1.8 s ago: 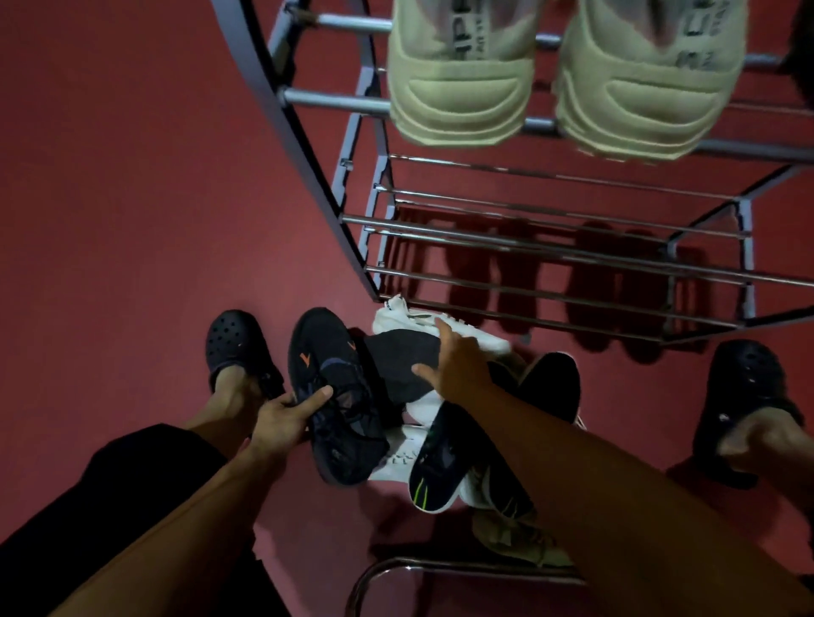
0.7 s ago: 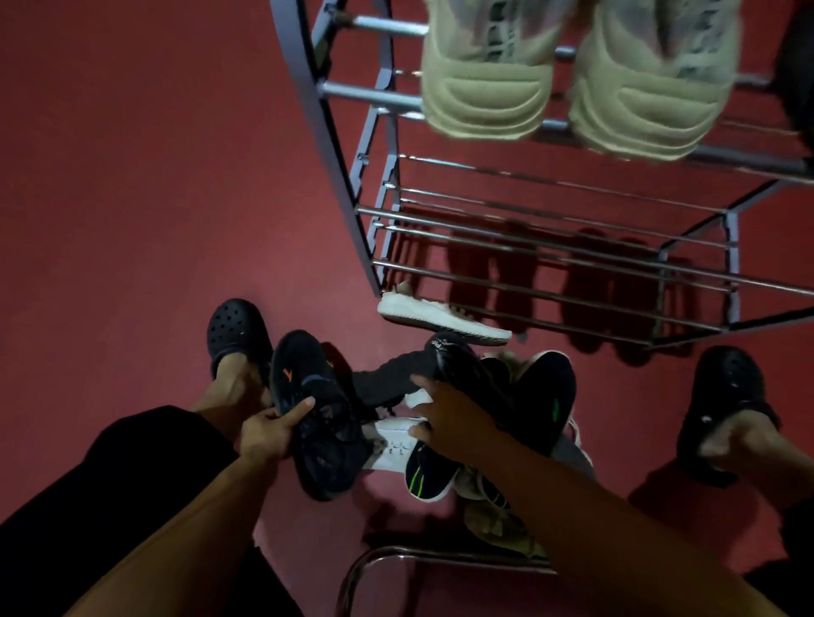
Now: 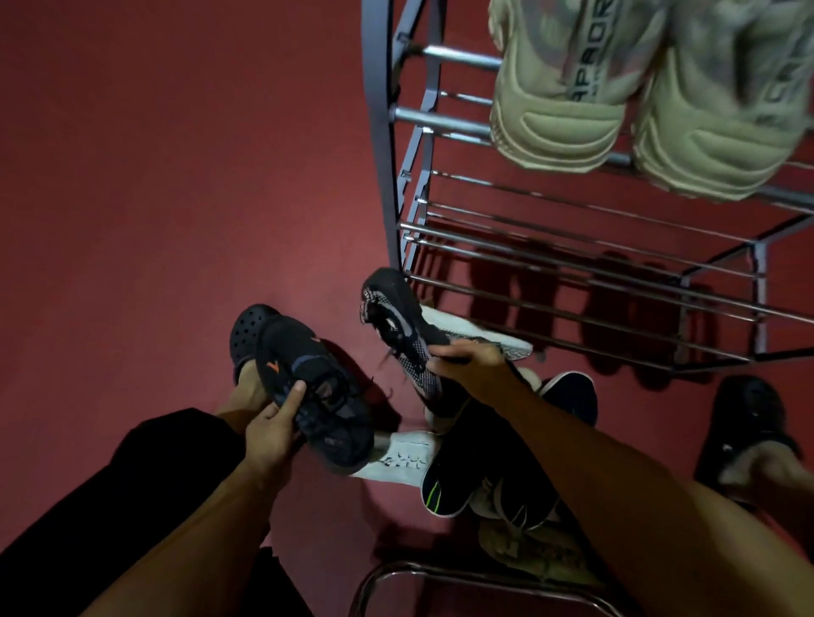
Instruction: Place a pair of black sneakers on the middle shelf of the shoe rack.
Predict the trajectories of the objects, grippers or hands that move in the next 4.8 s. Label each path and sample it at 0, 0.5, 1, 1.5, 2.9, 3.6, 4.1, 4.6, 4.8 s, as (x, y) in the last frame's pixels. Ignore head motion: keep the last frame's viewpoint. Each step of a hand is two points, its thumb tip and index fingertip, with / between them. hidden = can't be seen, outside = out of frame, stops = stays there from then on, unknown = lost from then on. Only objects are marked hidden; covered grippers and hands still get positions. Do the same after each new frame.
black sneaker with orange marks: (314, 392) (383, 403) (479, 428) (487, 420) (487, 420) (496, 442) (506, 435) (550, 427) (572, 399)
black sneaker with orange marks: hidden (614, 536) (615, 526) (640, 546) (582, 412) (604, 457) (587, 442) (664, 456) (721, 450)
black and white patterned sneaker: (410, 338) (508, 416) stops
left hand: (308, 387)/(311, 388) (376, 392)/(374, 399) (468, 420)/(461, 424) (478, 406)/(471, 412) (493, 483)/(481, 468) (527, 475)/(513, 440) (521, 490)/(521, 448) (587, 542)/(549, 447) (600, 538)/(557, 433)
right hand: (429, 370)/(431, 354) (538, 413)/(546, 408) (580, 492)/(592, 478) (610, 478)/(618, 482) (562, 469)/(571, 456) (555, 416)/(547, 413) (530, 505)/(540, 462) (558, 509)/(590, 484) (581, 509)/(609, 472)

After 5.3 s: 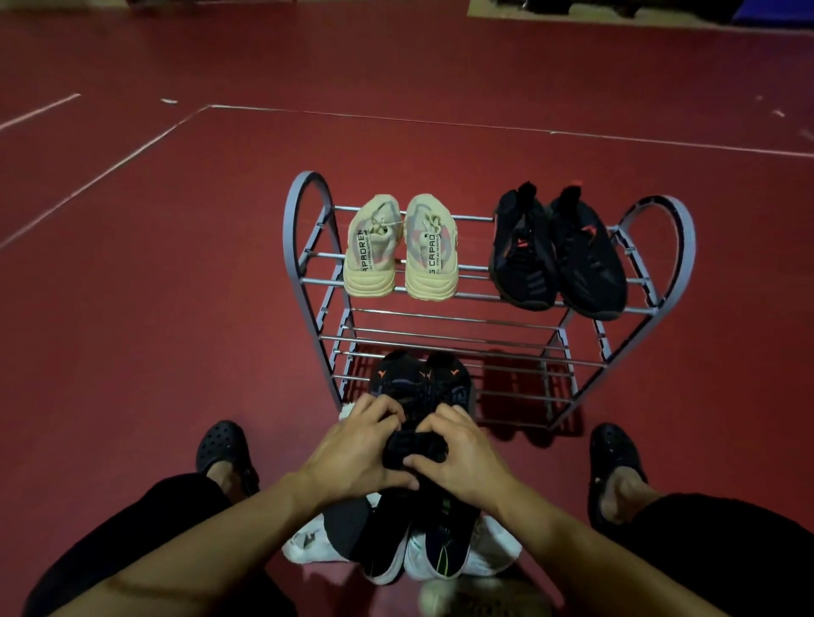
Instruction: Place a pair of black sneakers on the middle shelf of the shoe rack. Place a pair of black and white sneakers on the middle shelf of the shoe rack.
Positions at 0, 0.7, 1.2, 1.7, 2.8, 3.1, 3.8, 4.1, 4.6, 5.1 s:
black sneaker with orange marks: (398, 405) (385, 363) (381, 325) (385, 327) stops
black sneaker with orange marks: (445, 402) (440, 373) (434, 329) (438, 334) (431, 324) stops
black and white patterned sneaker: (413, 464) (413, 464) (413, 464) (413, 464) (413, 464) (413, 464) (401, 452) (401, 443) (404, 452) (381, 441)
black and white patterned sneaker: (346, 515) (346, 515) (346, 515) (346, 515) (346, 515) (346, 515) (346, 492) (347, 500) (348, 509) (318, 482)
left hand: (421, 484)/(402, 430) (405, 463)/(381, 413) (398, 384)/(380, 355) (394, 380)/(380, 347) (387, 357)/(385, 317) (380, 370)/(358, 334) (351, 482)/(338, 470) (360, 484)/(337, 486) (373, 495)/(344, 513) (329, 461)/(315, 482)
right hand: (406, 458)/(417, 436) (399, 437)/(402, 399) (426, 390)/(419, 341) (436, 380)/(445, 323) (425, 363)/(433, 325) (433, 390)/(446, 348) (418, 481)/(426, 473) (416, 466)/(423, 465) (435, 483)/(444, 473) (379, 469)/(387, 442)

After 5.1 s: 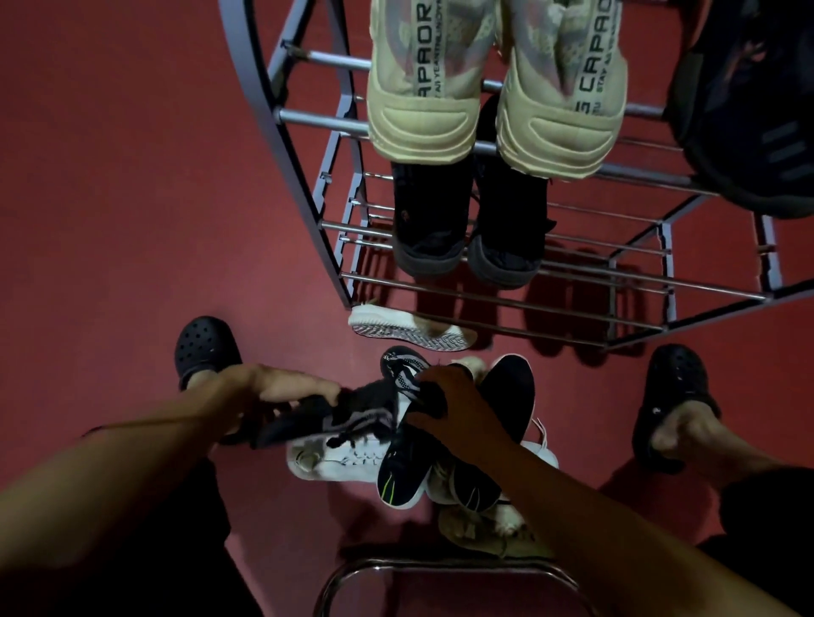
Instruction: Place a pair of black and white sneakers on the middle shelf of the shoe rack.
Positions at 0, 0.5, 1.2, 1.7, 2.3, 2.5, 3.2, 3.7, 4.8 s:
black and white patterned sneaker: (410, 379) (410, 379) (421, 373) (420, 381) (432, 389) (421, 393) (390, 400) (474, 422) (449, 398)
black and white patterned sneaker: (324, 415) (309, 416) (475, 399) (510, 407) (520, 412) (521, 409) (462, 411) (529, 429) (519, 390)
left hand: (339, 404)/(321, 426) (320, 361)/(315, 400) (412, 381)/(417, 372) (432, 419)/(424, 387) (395, 413)/(397, 392) (404, 409)/(392, 397) (400, 391)/(390, 388) (492, 384)/(498, 367) (445, 361)/(421, 355)
right hand: (407, 416)/(417, 378) (385, 419)/(387, 408) (511, 417)/(505, 430) (544, 422)/(535, 455) (555, 428)/(544, 462) (556, 427)/(542, 465) (494, 426)/(487, 435) (500, 456)/(505, 387) (501, 359)/(514, 344)

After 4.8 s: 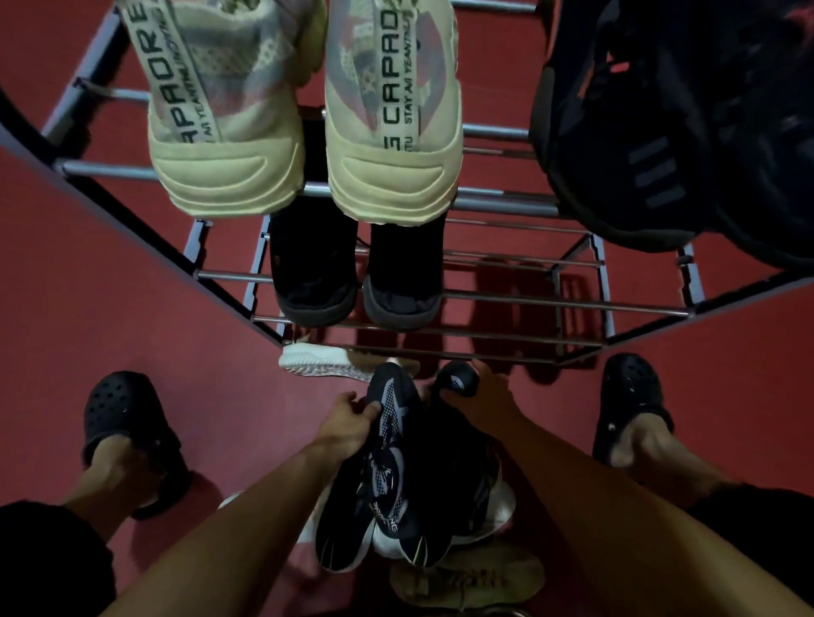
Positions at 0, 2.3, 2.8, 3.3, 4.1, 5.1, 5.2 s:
black and white patterned sneaker: (389, 439) (621, 447) (580, 341) (557, 308) (526, 301) (532, 255) (532, 255)
black and white patterned sneaker: (458, 426) (743, 511) (737, 491) (724, 418) (622, 301) (624, 274) (624, 274)
left hand: (379, 400)/(358, 394) (620, 524)/(597, 483) (555, 378)/(536, 349) (534, 334)/(518, 307) (507, 320)/(488, 288) (523, 319)/(513, 288) (512, 374)/(512, 358)
right hand: (437, 393)/(453, 373) (743, 609)/(696, 584) (769, 589)/(725, 582) (738, 523)/(685, 521) (632, 342)/(632, 349) (610, 353)/(594, 359) (558, 397)/(552, 403)

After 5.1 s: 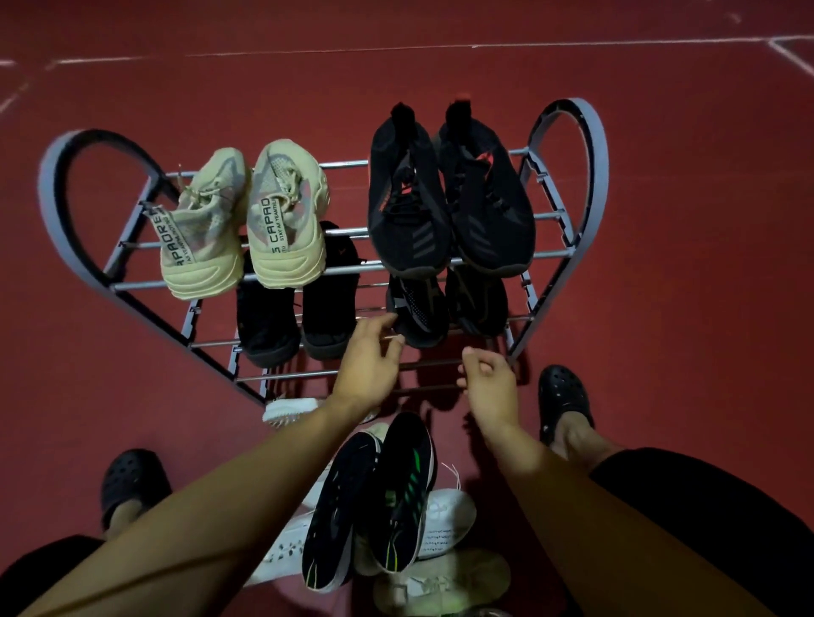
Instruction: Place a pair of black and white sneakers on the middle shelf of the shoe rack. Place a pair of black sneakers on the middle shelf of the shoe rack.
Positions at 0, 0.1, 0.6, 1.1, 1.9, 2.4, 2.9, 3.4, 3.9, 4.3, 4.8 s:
black sneaker with green stripes: (402, 491) (402, 491) (401, 493) (411, 510) (335, 450) (298, 482) (280, 475) (267, 451) (287, 402) (297, 371) (288, 379)
black sneaker with green stripes: (340, 511) (340, 511) (336, 499) (337, 505) (312, 527) (335, 500) (352, 481) (373, 445) (363, 388) (350, 363) (346, 368)
left hand: (401, 335)/(397, 318) (397, 371)/(401, 363) (312, 488)/(319, 481) (327, 492)/(320, 484) (309, 445)/(315, 474) (277, 511)/(265, 490) (258, 511)/(254, 485) (241, 496)/(238, 459) (269, 421)/(263, 387) (282, 363)/(282, 360) (259, 394)/(262, 385)
right hand: (468, 349)/(466, 358) (444, 387)/(445, 395) (395, 454)/(403, 425) (394, 441)/(406, 416) (363, 466)/(368, 474) (346, 453)/(368, 436) (400, 441)/(409, 458) (449, 466)/(439, 475) (374, 425)/(375, 423) (363, 375)/(364, 379) (369, 432)/(369, 444)

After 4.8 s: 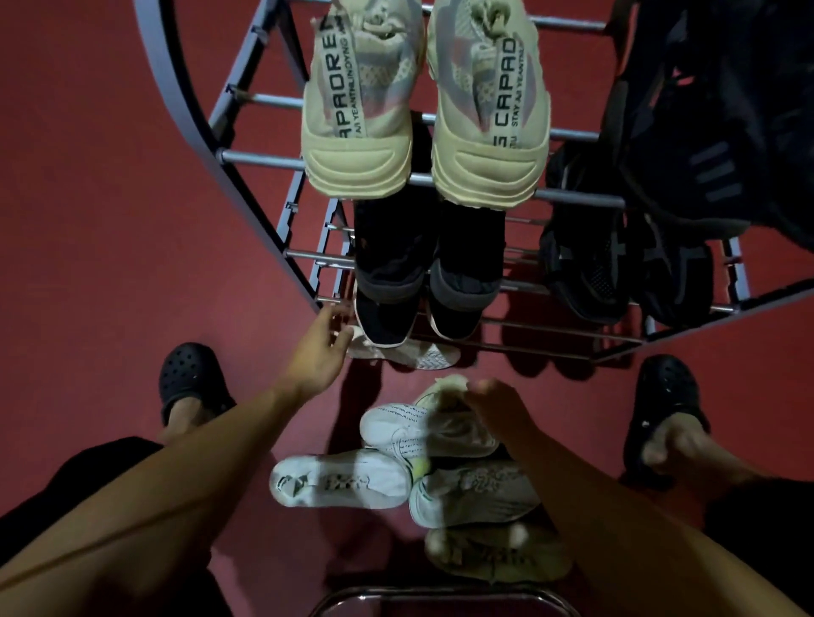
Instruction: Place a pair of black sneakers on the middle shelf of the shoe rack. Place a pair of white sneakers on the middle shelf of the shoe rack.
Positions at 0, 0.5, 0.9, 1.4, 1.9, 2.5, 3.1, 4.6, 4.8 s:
white sneaker with green label: (426, 430) (426, 430) (399, 428) (395, 446) (366, 464) (360, 463) (400, 423) (530, 399) (527, 374)
white sneaker with green label: (476, 494) (476, 494) (476, 494) (476, 494) (479, 494) (480, 497) (471, 424) (618, 424) (611, 392)
pale yellow sneaker: (444, 397) (444, 416) (440, 419) (440, 415) (430, 430) stops
left hand: (351, 324)/(352, 313) (328, 449)/(334, 444) (387, 454)/(390, 443) (410, 473)/(389, 471) (382, 495)/(366, 474) (381, 481)/(369, 468) (409, 469)/(402, 450) (570, 529)/(572, 512) (549, 477)/(569, 471)
right hand: (467, 394)/(462, 406) (468, 460)/(469, 429) (456, 439)/(451, 427) (421, 454)/(424, 440) (434, 520)/(428, 499) (417, 513)/(427, 501) (472, 477)/(466, 449) (625, 533)/(626, 515) (622, 490)/(623, 486)

